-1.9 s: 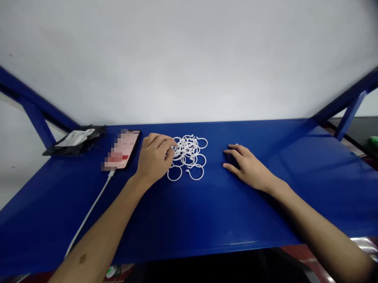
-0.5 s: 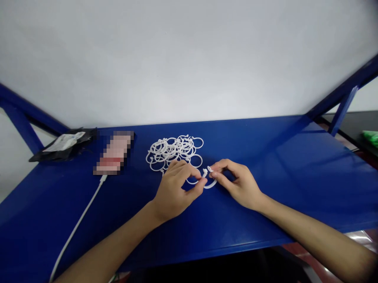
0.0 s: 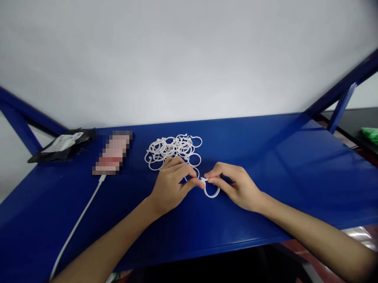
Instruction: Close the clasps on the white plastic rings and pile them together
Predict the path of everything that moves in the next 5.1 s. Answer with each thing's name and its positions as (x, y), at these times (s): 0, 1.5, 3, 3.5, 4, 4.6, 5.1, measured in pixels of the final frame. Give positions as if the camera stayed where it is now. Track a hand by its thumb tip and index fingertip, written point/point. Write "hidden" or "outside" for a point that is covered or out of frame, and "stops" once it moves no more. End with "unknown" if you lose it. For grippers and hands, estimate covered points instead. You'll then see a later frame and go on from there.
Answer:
white plastic ring: (211, 188) (239, 151) stops
white plastic ring: (193, 174) (210, 183) (237, 149) (235, 150) stops
left hand: (204, 176)/(195, 182) (204, 185)/(207, 185) (177, 154)/(175, 148) (179, 156)/(180, 151) (209, 188)/(212, 177) (194, 170)/(196, 170) (188, 165)/(191, 166)
right hand: (209, 181)/(207, 182) (209, 176)/(207, 175) (235, 143)/(232, 141) (219, 158)/(215, 154) (207, 175)/(203, 171) (210, 172)/(207, 174) (211, 168)/(207, 171)

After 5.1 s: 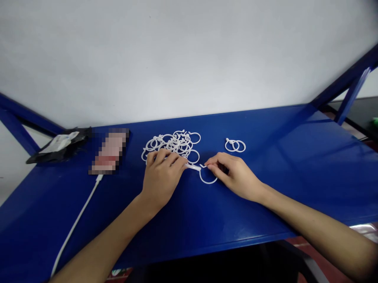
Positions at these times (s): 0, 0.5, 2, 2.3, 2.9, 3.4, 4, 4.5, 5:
white plastic ring: (208, 175) (211, 170) (233, 146) (227, 145) stops
white plastic ring: hidden hidden hidden hidden (193, 181) (195, 177) (203, 176) (207, 184) (209, 184)
white plastic ring: (193, 167) (183, 162) hidden hidden hidden hidden hidden hidden hidden
left hand: (186, 162)/(189, 163) (178, 158)/(181, 159) (189, 168)/(186, 163) (188, 168)/(187, 164) (192, 168)/(192, 171) (192, 165)/(191, 168) (190, 162)/(190, 164) (201, 171)/(198, 172) (203, 175)/(197, 178)
right hand: (210, 165)/(206, 168) (214, 161)/(211, 164) (232, 138)/(227, 139) (234, 136)/(231, 133) (198, 190)/(203, 177) (198, 184)/(203, 180) (203, 167)/(204, 168) (204, 176)/(203, 180) (206, 178)/(203, 179)

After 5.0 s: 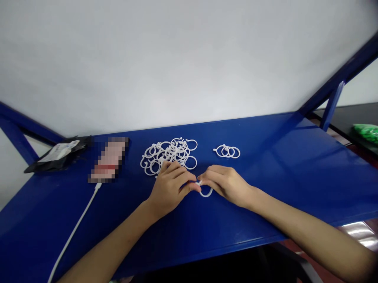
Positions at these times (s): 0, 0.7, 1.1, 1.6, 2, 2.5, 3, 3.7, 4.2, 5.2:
white plastic ring: (206, 189) (225, 147) (221, 143) stops
white plastic ring: hidden hidden (197, 167) (205, 184) (205, 189) (205, 191) (233, 142) (230, 141) stops
white plastic ring: hidden hidden hidden hidden hidden hidden hidden hidden (203, 171) (207, 162)
white plastic ring: hidden hidden hidden hidden hidden hidden hidden hidden (205, 181) (215, 174)
white plastic ring: hidden hidden hidden hidden hidden hidden hidden hidden (194, 166) (201, 180)
left hand: (199, 181)/(194, 183) (175, 158)/(174, 158) (193, 175)/(196, 175) (203, 190)/(200, 176) (201, 186)/(196, 183) (200, 183)/(195, 180) (180, 163)/(179, 160) (181, 163)/(182, 164) (189, 173)/(193, 175) (191, 179)/(195, 185)
right hand: (202, 183)/(200, 184) (227, 142)/(225, 144) (214, 154)/(212, 151) (205, 176)/(199, 176) (203, 183)/(197, 180) (201, 186)/(200, 184) (232, 140)/(229, 145) (227, 142)/(225, 135) (202, 170)/(198, 162) (210, 156)/(209, 157)

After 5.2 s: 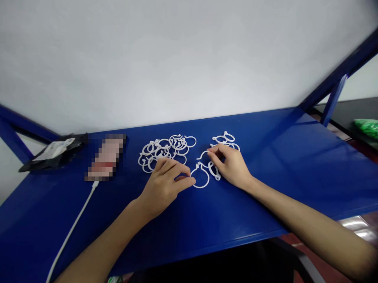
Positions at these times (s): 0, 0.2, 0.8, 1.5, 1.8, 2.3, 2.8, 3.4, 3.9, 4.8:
white plastic ring: (206, 159) (207, 158) (203, 168) (204, 160) (205, 154) (208, 173) (200, 183) (201, 186) stops
white plastic ring: (214, 171) (214, 169) (209, 176) (194, 168) stops
white plastic ring: (200, 177) (187, 167) (190, 162) stops
left hand: (189, 176)/(194, 182) (176, 168)/(183, 171) (193, 172)/(193, 169) (186, 167)/(185, 167) (184, 168)/(184, 164) (193, 177)/(204, 172) (203, 192)/(207, 193) (197, 182)/(192, 178) (195, 180)/(196, 180) (196, 179)/(196, 182)
right hand: (209, 152)/(208, 154) (211, 150)/(211, 153) (203, 161)/(202, 162) (207, 161)/(206, 156) (211, 154)/(212, 151) (203, 164)/(204, 160) (200, 171)/(203, 179) (202, 180)/(199, 177) (202, 183)/(201, 185) (203, 182)/(201, 184)

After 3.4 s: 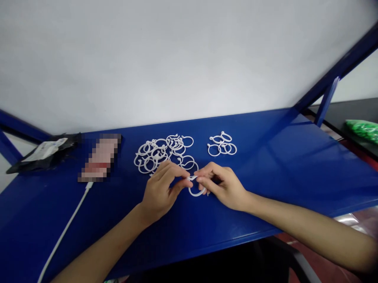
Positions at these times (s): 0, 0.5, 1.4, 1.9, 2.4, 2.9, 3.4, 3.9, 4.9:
white plastic ring: (197, 186) (197, 189) (198, 189) (200, 193) (206, 161) (222, 142) (217, 142) stops
white plastic ring: (191, 169) (191, 169) (191, 169) (191, 169) (191, 169) (192, 170) (197, 171) (197, 187) (218, 152)
left hand: (194, 182)/(189, 179) (192, 180)/(193, 181) (192, 180)/(192, 182) (198, 192)/(192, 186) (193, 170)/(190, 164) (193, 176)/(193, 179) (189, 176)/(192, 180) (195, 178)/(190, 178) (184, 169)/(184, 168)
right hand: (198, 181)/(196, 178) (198, 183)/(198, 185) (200, 182)/(198, 184) (200, 183)/(197, 184) (209, 156)/(205, 156) (222, 136)/(218, 132) (201, 168)/(198, 164) (198, 178)/(196, 180) (219, 147)/(216, 146)

